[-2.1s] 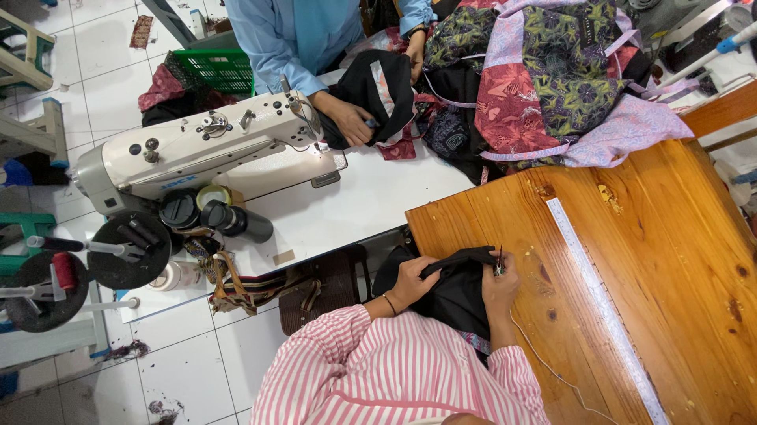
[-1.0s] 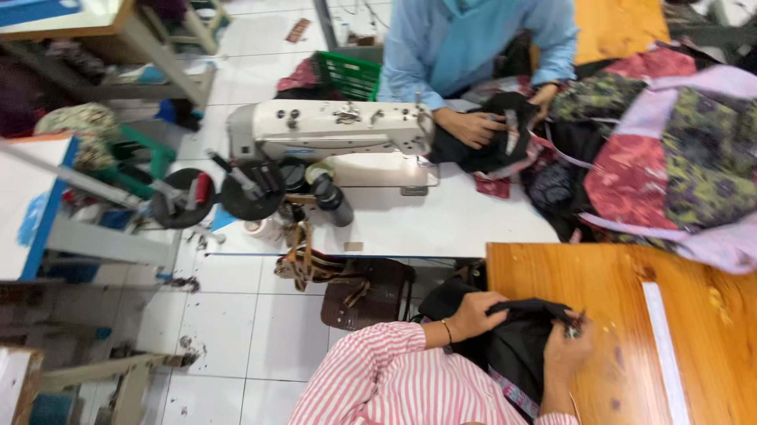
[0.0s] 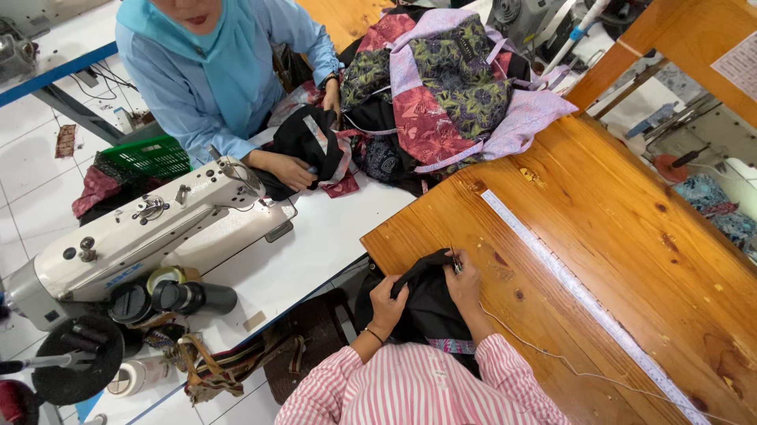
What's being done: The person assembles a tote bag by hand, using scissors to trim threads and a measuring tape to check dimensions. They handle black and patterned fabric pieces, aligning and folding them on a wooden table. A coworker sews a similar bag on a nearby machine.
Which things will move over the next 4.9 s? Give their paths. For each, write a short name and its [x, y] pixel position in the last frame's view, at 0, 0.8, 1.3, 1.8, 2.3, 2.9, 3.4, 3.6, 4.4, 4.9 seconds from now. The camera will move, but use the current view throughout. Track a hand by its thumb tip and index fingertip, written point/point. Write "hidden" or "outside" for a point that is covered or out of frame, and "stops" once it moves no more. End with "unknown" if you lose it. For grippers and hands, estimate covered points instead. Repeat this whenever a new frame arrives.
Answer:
black and pink-blue patterned tote bag: [427, 305] [421, 293] [422, 298] [426, 301] [447, 314] [472, 361] [459, 354] [456, 353] [450, 345] [453, 352]
thread snips with red-green handle: [455, 262] [453, 252] [453, 254] [457, 257] [493, 278] [538, 356] [534, 349] [519, 352] [500, 348] [499, 349]
thin white string: [591, 375] [510, 328] [534, 342] [570, 363] [620, 389] [674, 416] outside outside outside outside
left hand: [406, 281]/[403, 275] [401, 275]/[397, 269] [402, 275]/[398, 269] [405, 279]/[402, 271] [448, 282]/[445, 271] [515, 351]/[526, 329] [478, 326]/[478, 323] [471, 324]/[471, 323] [467, 312]/[471, 311] [467, 317]/[472, 316]
right hand: [445, 259]/[448, 251] [441, 254]/[445, 248] [442, 256]/[445, 249] [448, 256]/[449, 249] [472, 277]/[475, 268] [509, 345]/[513, 344] [529, 349]/[520, 338] [507, 351]/[518, 348] [500, 349]/[500, 349] [497, 350]/[497, 351]

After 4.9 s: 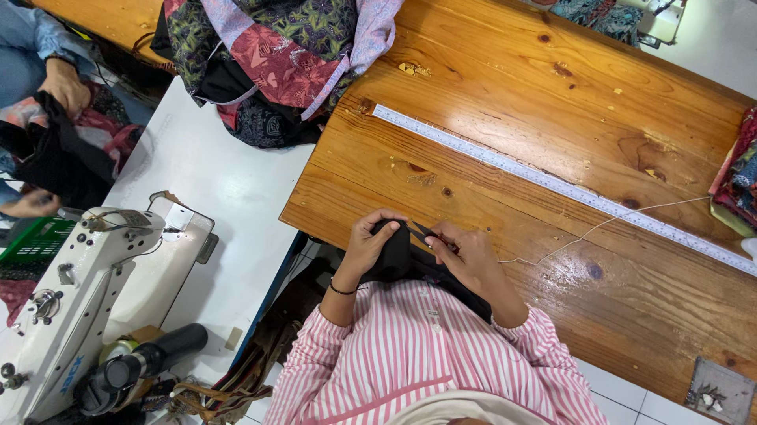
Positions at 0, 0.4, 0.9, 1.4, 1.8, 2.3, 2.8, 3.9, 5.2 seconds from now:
black and pink-blue patterned tote bag: [400, 260] [400, 261] [401, 254] [396, 251] [398, 261] [401, 261] [406, 263] [411, 271] [418, 269]
thread snips with red-green handle: [431, 237] [431, 239] [429, 232] [421, 228] [426, 242] [443, 246] [442, 239] [441, 258] [454, 249]
thin white string: [603, 222] [601, 222] [576, 226] [554, 233] [575, 230] [590, 226] [589, 230] [592, 228] [603, 221]
left hand: [398, 223]/[403, 220] [402, 226]/[407, 223] [408, 224]/[410, 218] [403, 219]/[406, 214] [406, 231]/[407, 226] [403, 232]/[404, 230] [405, 235]/[404, 234] [408, 245]/[409, 241] [405, 243]/[403, 243]
right hand: [428, 239]/[431, 239] [429, 242]/[432, 242] [428, 236]/[429, 237] [422, 229]/[424, 232] [426, 243]/[429, 245] [442, 244]/[443, 246] [427, 244]/[429, 241] [435, 260]/[442, 262] [454, 252]/[455, 256]

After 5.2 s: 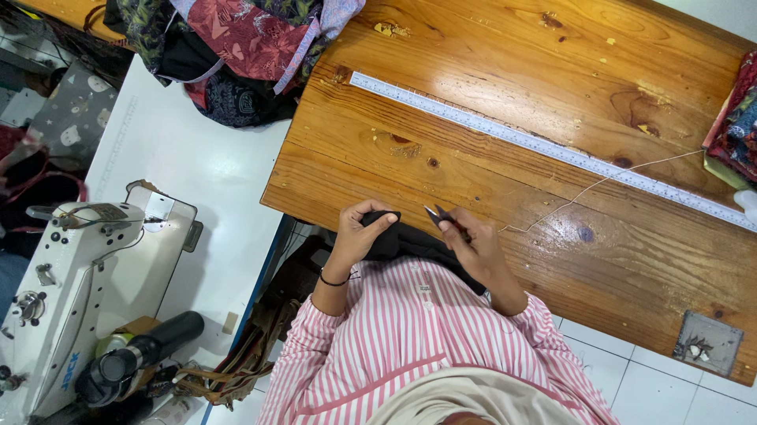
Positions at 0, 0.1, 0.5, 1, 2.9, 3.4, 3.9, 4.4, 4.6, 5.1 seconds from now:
black and pink-blue patterned tote bag: [408, 243] [411, 244] [409, 237] [522, 211] [629, 119] [485, 171] [485, 186] [486, 186] [490, 175] [508, 154]
thread snips with red-green handle: [445, 221] [465, 211] [696, 222] [726, 251] stops
thin white string: [597, 183] [601, 182] [567, 206] [647, 268] stops
left hand: [394, 217]/[392, 217] [392, 215]/[390, 216] [402, 183]/[406, 191] [441, 224]/[446, 188] [367, 4]/[365, 8] [419, 205]/[421, 177] [431, 222]/[433, 187] [381, 163]/[376, 156] [392, 147]/[385, 141] [453, 41]/[448, 71]
right hand: [445, 224]/[446, 228] [467, 211]/[466, 218] [656, 213]/[689, 203] [638, 143]/[671, 151] outside [514, 243]/[537, 219] [431, 238]/[445, 203] [598, 219]/[599, 215] [597, 197]/[598, 195] [511, 68]/[493, 83]

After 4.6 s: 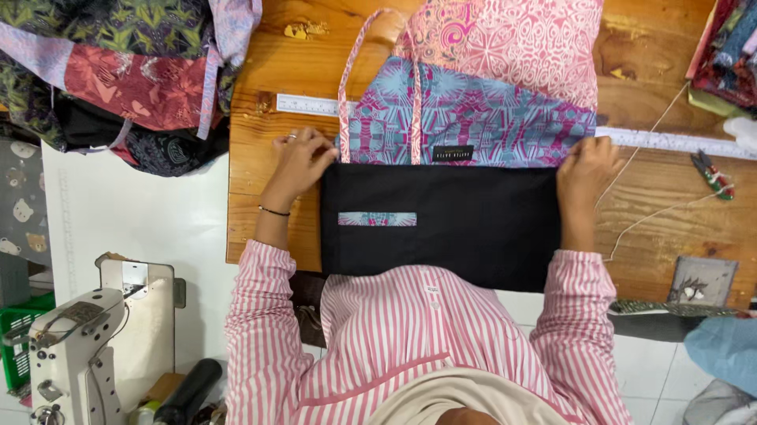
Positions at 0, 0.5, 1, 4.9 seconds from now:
thin white string: [615, 189] [615, 189] [653, 146] [663, 248]
left hand: [340, 156]/[331, 150] [372, 22]/[378, 54] [324, 113]/[334, 137] unknown
right hand: [572, 152]/[572, 150] [447, 41]/[431, 63] [656, 15]/[630, 25] [461, 274]/[479, 259]

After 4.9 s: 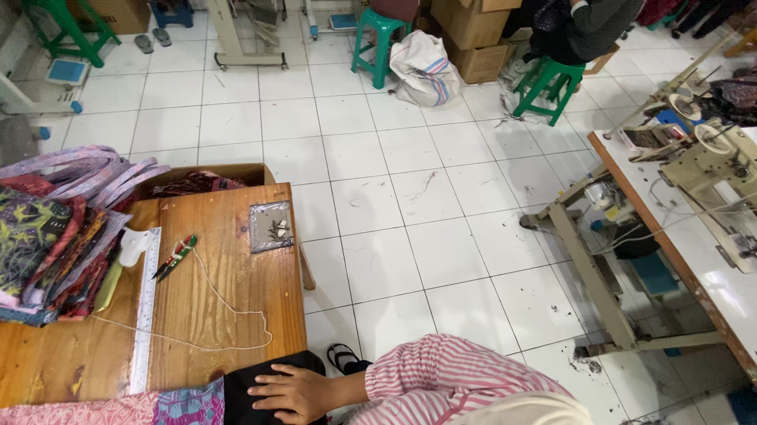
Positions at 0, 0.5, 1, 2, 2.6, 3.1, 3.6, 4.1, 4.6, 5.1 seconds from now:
black and pink-blue patterned tote bag: [213, 404] [213, 404] outside outside outside outside outside outside outside outside
right hand: [274, 419]/[250, 408] [268, 386]/[249, 376] [213, 351]/[196, 338] [38, 302]/[60, 301] outside outside [204, 387]/[166, 376] outside outside outside

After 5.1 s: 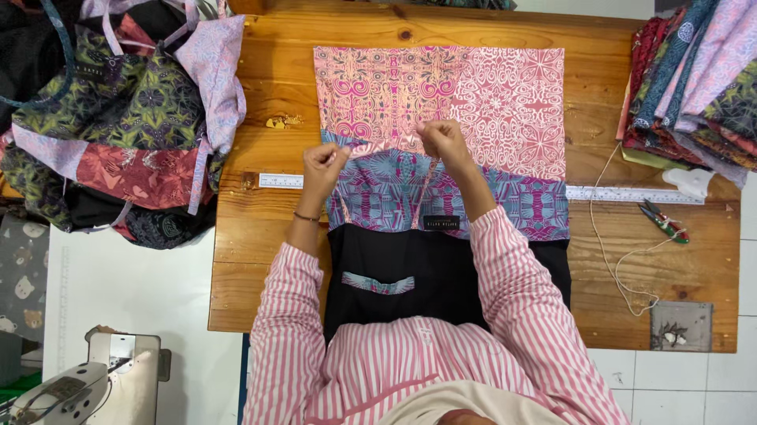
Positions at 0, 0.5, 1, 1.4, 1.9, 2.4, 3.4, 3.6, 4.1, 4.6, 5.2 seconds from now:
black and pink-blue patterned tote bag: [444, 195] [437, 197] [447, 194] [441, 204] [421, 209] [432, 206] stops
thread snips with red-green handle: [665, 222] [665, 222] [665, 222] [665, 222] [665, 222] [665, 222] [455, 240] [412, 259] [409, 258] [407, 260] [403, 260]
thin white string: [609, 262] [609, 262] [609, 262] [609, 262] [609, 262] [609, 262] [589, 258] [582, 261] stops
left hand: [354, 141]/[338, 163] [345, 149]/[342, 144] [315, 234]/[319, 221] [322, 225]/[324, 222] [298, 225]/[295, 220] [349, 246]/[348, 222] [395, 274]/[387, 274] stops
right hand: [418, 120]/[436, 142] [433, 142]/[433, 147] [554, 222]/[548, 206] [550, 243]/[561, 239] [550, 218]/[544, 229] [620, 211]/[644, 193] [462, 245]/[467, 235] [411, 266]/[421, 256] [408, 269]/[421, 258] stops

